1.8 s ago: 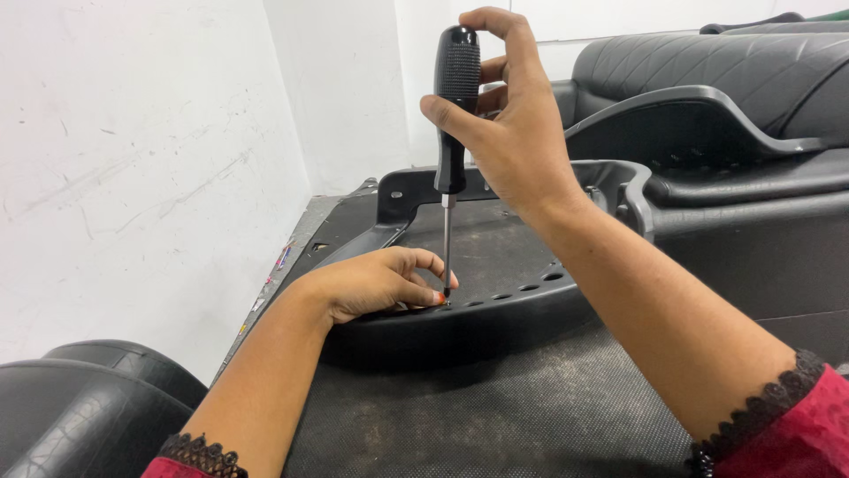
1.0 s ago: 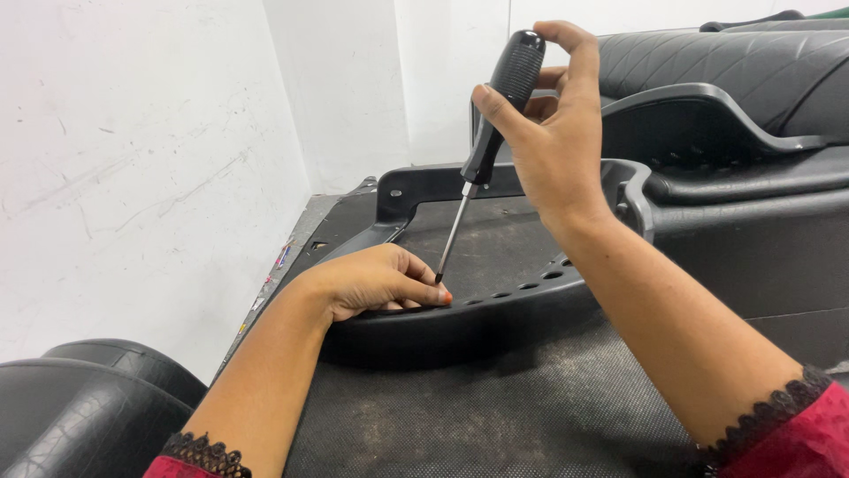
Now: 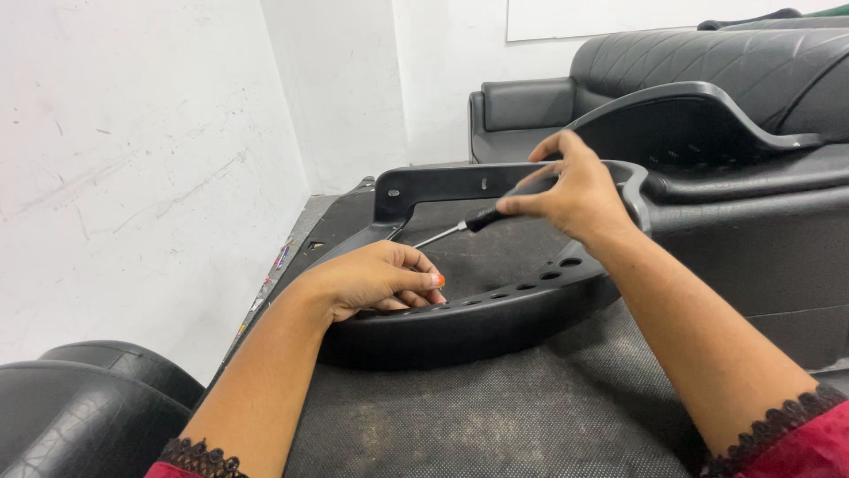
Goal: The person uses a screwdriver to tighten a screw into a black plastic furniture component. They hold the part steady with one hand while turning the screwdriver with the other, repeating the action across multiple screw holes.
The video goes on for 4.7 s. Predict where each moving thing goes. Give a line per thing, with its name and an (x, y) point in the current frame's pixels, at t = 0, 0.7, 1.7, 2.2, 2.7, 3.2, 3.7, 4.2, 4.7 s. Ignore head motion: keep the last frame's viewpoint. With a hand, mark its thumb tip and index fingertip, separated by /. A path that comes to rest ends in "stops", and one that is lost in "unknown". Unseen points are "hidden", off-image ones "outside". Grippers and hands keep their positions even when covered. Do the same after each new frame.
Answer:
black-handled Phillips screwdriver: (494, 214) (474, 254) (461, 258) (468, 223) (472, 209) (470, 231) stops
black plastic chair armrest frame: (482, 315) (482, 315) (485, 317) (477, 292) (472, 263) (473, 276) stops
small silver screw: (439, 291) hidden hidden hidden (438, 317) (438, 317) (438, 323) (441, 324) (444, 305)
left hand: (440, 276)/(440, 286) (439, 295)/(440, 290) (466, 320)/(430, 309) (442, 329)/(432, 280) (432, 289)/(436, 246) (431, 306)/(431, 262) (433, 329)/(437, 319) (437, 331)/(440, 320) (437, 305)/(435, 304)
right hand: (504, 211)/(535, 162) (493, 279)/(487, 239) (476, 275)/(485, 235) (493, 237)/(494, 208) (489, 222)/(504, 200) (486, 243)/(504, 219) (486, 244)/(502, 221) (487, 245)/(502, 222) (486, 246)/(507, 229)

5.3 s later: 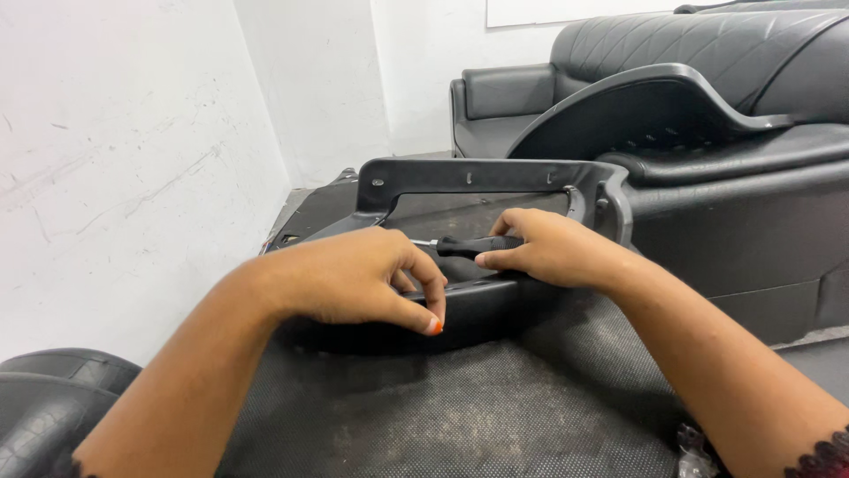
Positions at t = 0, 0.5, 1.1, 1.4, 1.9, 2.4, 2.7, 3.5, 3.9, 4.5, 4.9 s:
black-handled Phillips screwdriver: (458, 247) (515, 186) (508, 200) (510, 197) (510, 187) (535, 152) (555, 146) (706, 184) (736, 203) (736, 210) (672, 180)
small silver screw: (440, 329) (514, 219) (515, 237) (515, 234) (517, 225) (538, 198) (560, 187) hidden hidden hidden hidden
left hand: (438, 333)/(435, 330) (509, 224)/(505, 222) (512, 235)/(508, 240) (510, 232)/(505, 243) (509, 225)/(483, 247) (500, 152)/(474, 158) (541, 175)/(538, 158) (577, 202)/(572, 154) (580, 202)/(572, 155) (581, 207)/(577, 165) (584, 223)/(584, 186)
right hand: (481, 263)/(499, 240) (542, 224)/(517, 220) (521, 250)/(520, 236) (524, 245)/(523, 234) (525, 235)/(521, 226) (543, 215)/(543, 199) (568, 205)/(566, 186) (677, 218)/(688, 215) (707, 240)/(714, 237) (707, 245)/(715, 235) (661, 218)/(666, 199)

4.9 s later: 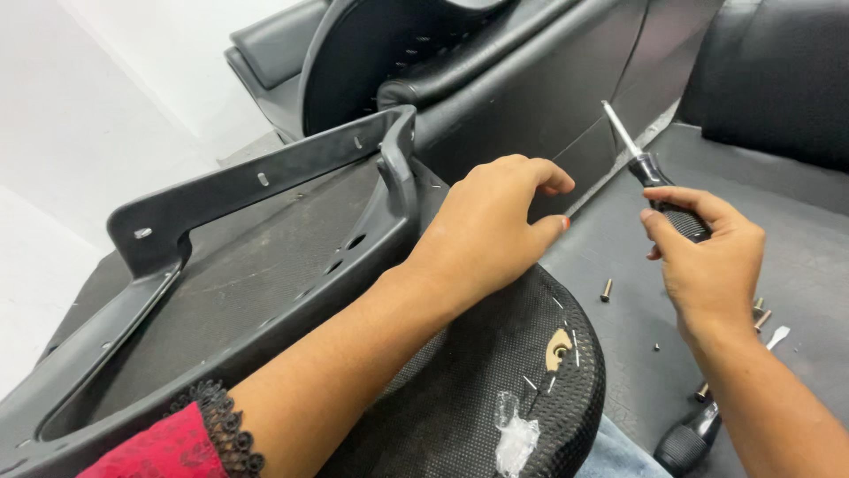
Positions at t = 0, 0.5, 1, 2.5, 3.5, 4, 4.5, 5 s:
black-handled Phillips screwdriver: (653, 177) (579, 187) (521, 167) (476, 182) (441, 155) (404, 166) (389, 169) (382, 168)
black plastic chair armrest frame: (276, 329) (276, 329) (276, 329) (466, 321) (483, 307) (478, 322) stops
left hand: (563, 223)/(562, 186) (499, 262)/(502, 231) (418, 272)/(408, 264) (352, 276)/(351, 237) (381, 269)/(362, 218) (379, 265)/(374, 234) stops
right hand: (643, 215)/(648, 196) (588, 228)/(598, 196) (538, 201)/(553, 163) (482, 150)/(499, 158) (436, 132)/(460, 104) (386, 133)/(403, 105) (367, 136)/(389, 95) (361, 137)/(377, 102)

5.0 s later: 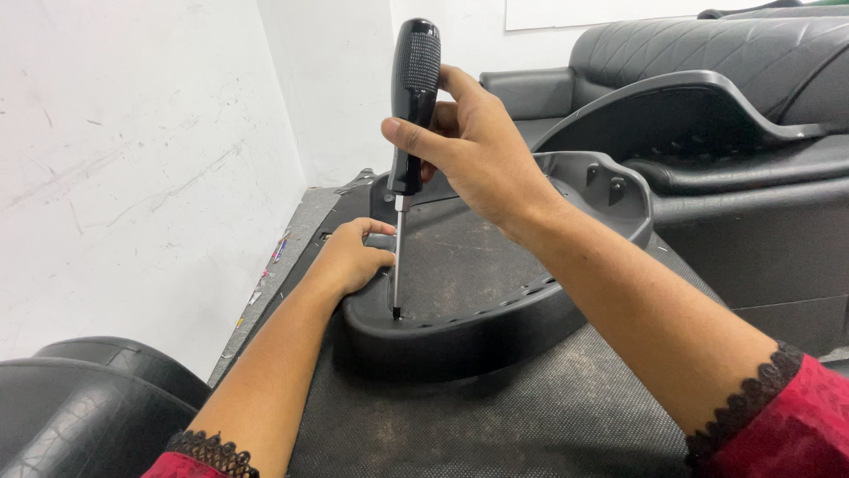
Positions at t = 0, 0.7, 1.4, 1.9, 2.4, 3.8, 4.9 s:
black-handled Phillips screwdriver: (406, 162) (402, 163) (390, 171) (390, 170) (380, 175) (391, 167) (385, 168)
left hand: (393, 263)/(390, 236) (394, 215)/(395, 191) (390, 272)/(404, 254) (395, 284)/(395, 247) (393, 284)/(394, 253) (405, 273)/(411, 244) (404, 274)/(409, 244)
right hand: (389, 129)/(405, 98) (379, 149)/(427, 28) (353, 192)/(381, 17) (365, 197)/(382, 21) (362, 199)/(364, 27) (345, 126)/(369, 28) (364, 100)/(370, 29)

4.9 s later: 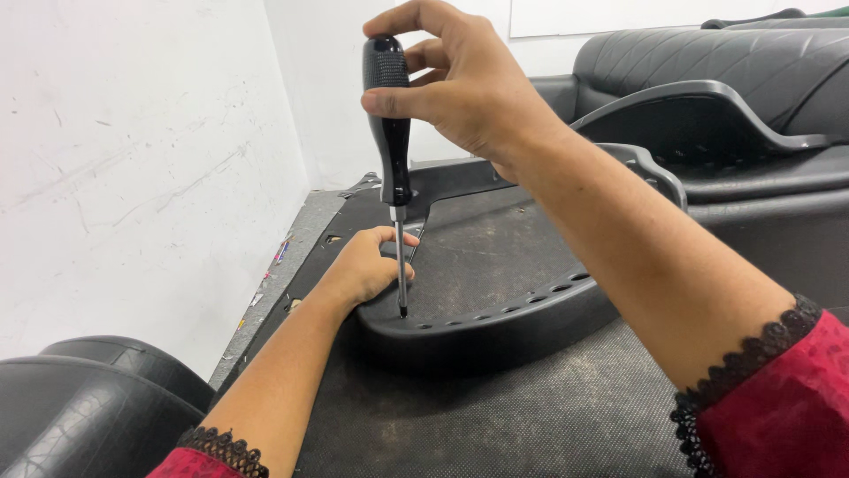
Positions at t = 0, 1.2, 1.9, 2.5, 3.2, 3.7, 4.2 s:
left hand: (410, 278)/(414, 248) (409, 276)/(403, 247) (407, 276)/(410, 262) (395, 257)/(404, 248) (400, 256)/(397, 240) (404, 263)/(400, 239) (405, 261)/(401, 240)
right hand: (374, 107)/(381, 38) (363, 86)/(389, 44) (358, 80)/(389, 41) (353, 72)/(378, 37) (363, 65)/(359, 41) (356, 93)/(371, 34) (355, 102)/(382, 44)

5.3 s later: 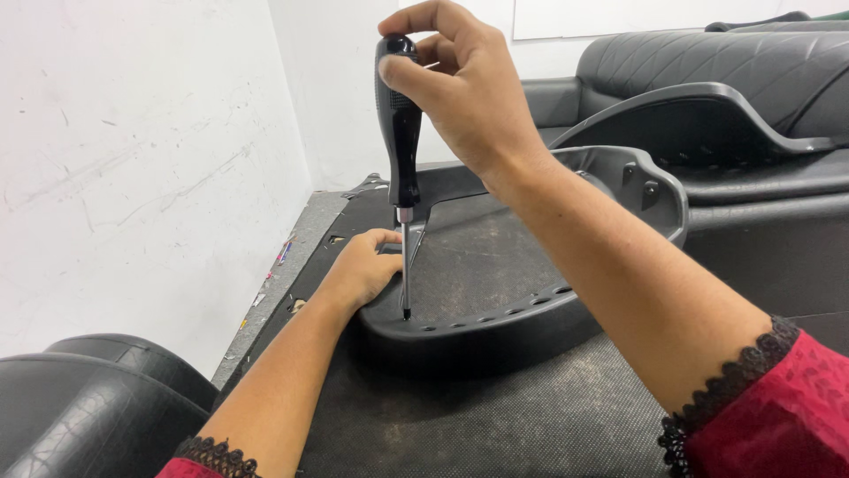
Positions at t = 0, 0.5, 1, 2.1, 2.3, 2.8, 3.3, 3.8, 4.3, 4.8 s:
right hand: (385, 67)/(384, 35) (388, 57)/(386, 35) (381, 50)/(399, 38) (381, 51)/(376, 22) (362, 65)/(376, 33) (388, 67)/(376, 29) (385, 66)/(383, 27) (374, 76)/(396, 39) (377, 71)/(399, 40) (415, 69)/(409, 41)

